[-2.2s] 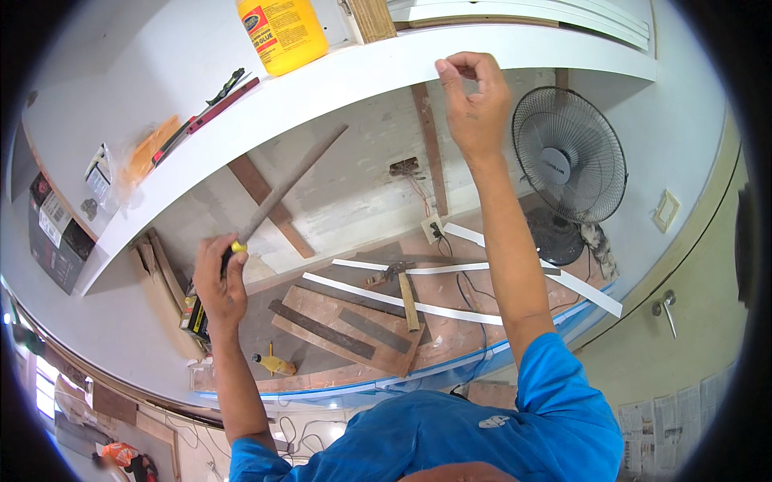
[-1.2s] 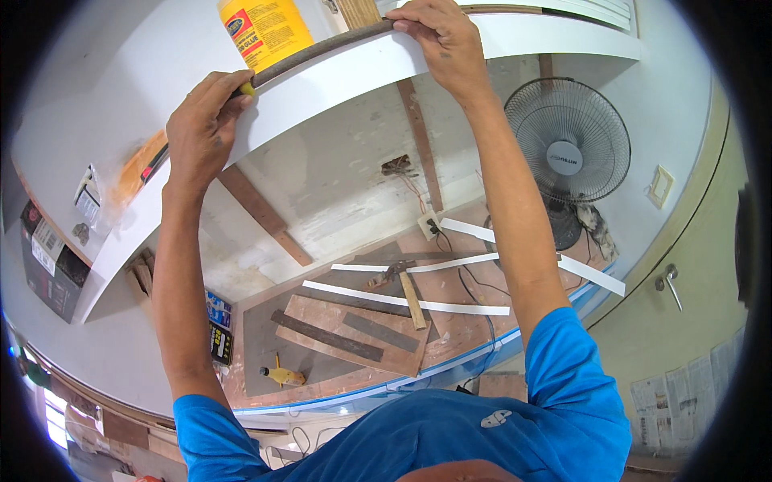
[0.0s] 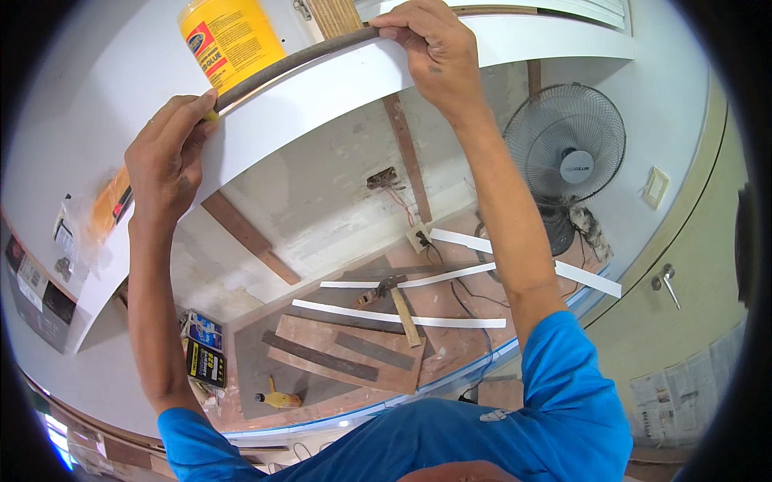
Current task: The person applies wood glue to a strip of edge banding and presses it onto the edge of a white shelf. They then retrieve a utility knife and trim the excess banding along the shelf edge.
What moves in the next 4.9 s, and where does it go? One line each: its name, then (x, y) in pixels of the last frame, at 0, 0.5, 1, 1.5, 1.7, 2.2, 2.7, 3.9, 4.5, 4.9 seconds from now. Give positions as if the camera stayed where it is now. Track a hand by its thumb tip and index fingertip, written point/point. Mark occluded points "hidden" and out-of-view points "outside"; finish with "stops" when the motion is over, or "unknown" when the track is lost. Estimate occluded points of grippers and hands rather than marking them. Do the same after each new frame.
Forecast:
metal file with yellow and black handle: (280, 67) (302, 56) (295, 61) (298, 58) (304, 57) (286, 66) (297, 57) (141, 124) (162, 303) (178, 328)
left hand: (206, 121)/(216, 94) (219, 110)/(237, 80) (212, 118)/(228, 88) (217, 113)/(236, 81) (216, 117)/(233, 87) (207, 121)/(224, 93) (217, 115)/(233, 85) (148, 224)/(135, 205) (206, 366)/(192, 347) (219, 382)/(208, 365)
right hand: (397, 31)/(382, 20) (420, 26)/(410, 15) (412, 31)/(398, 18) (422, 26)/(406, 16) (423, 29)/(403, 15) (412, 30)/(393, 17) (421, 28)/(402, 15) (422, 11)/outside (301, 164)/(291, 106) (339, 145)/(355, 81)

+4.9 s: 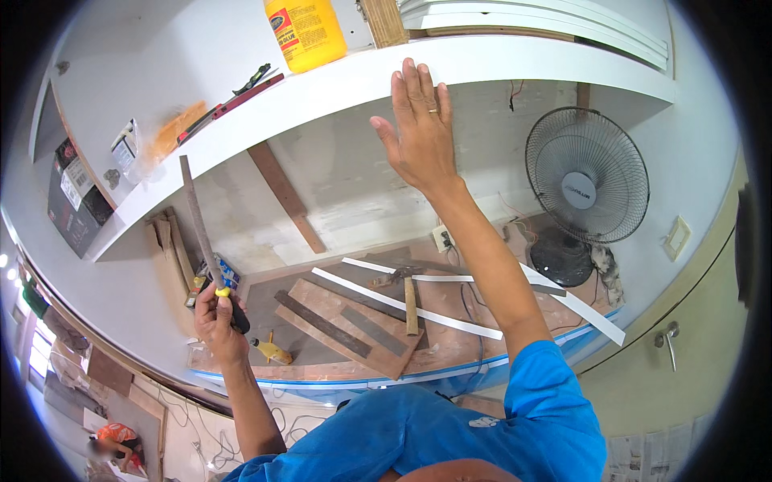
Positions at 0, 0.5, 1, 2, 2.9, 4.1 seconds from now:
metal file with yellow and black handle: (204, 243) (222, 249) (260, 252) (281, 257) (280, 261) (284, 269)
left hand: (223, 297)/(218, 283) (238, 304)/(234, 289) (264, 303)/(260, 289) (280, 306)/(277, 292) (280, 310)/(277, 297) (283, 314)/(280, 301)
right hand: (374, 124)/(395, 76) (388, 106)/(394, 72) (399, 86)/(406, 55) (398, 87)/(389, 69) (392, 89)/(387, 71) (392, 95)/(389, 72)

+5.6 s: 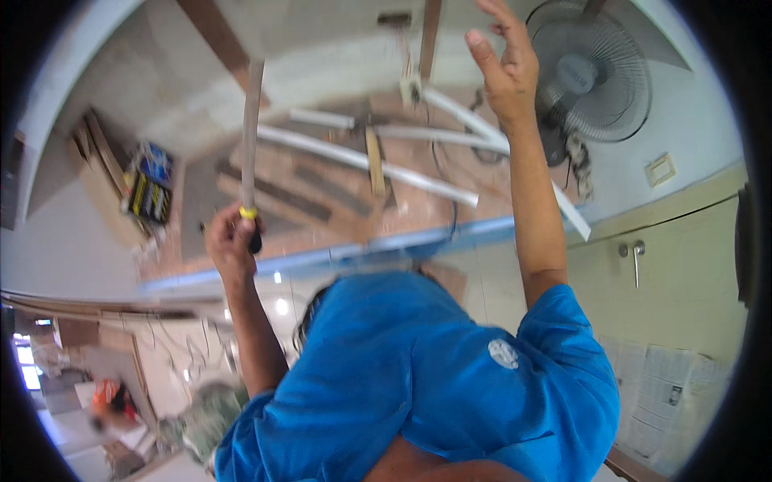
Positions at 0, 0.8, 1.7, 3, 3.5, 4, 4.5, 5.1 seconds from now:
metal file with yellow and black handle: (250, 157) (302, 255) (235, 212) (255, 207) (255, 207) (255, 207) (255, 207) hidden
left hand: (250, 221)/(244, 204) (295, 299)/(292, 294) (263, 216)/(254, 221) (312, 306)/(321, 294) (488, 432)/(532, 408) (626, 193)/(622, 173) (587, 163)/(595, 170) (517, 204)/(512, 204)
right hand: (468, 41)/(483, 3) (378, 216)/(378, 200) (438, 244)/(442, 232) (435, 337)/(443, 335) (485, 329)/(484, 325) (604, 276)/(595, 229) (575, 241)/(587, 208) (646, 203)/(652, 200)

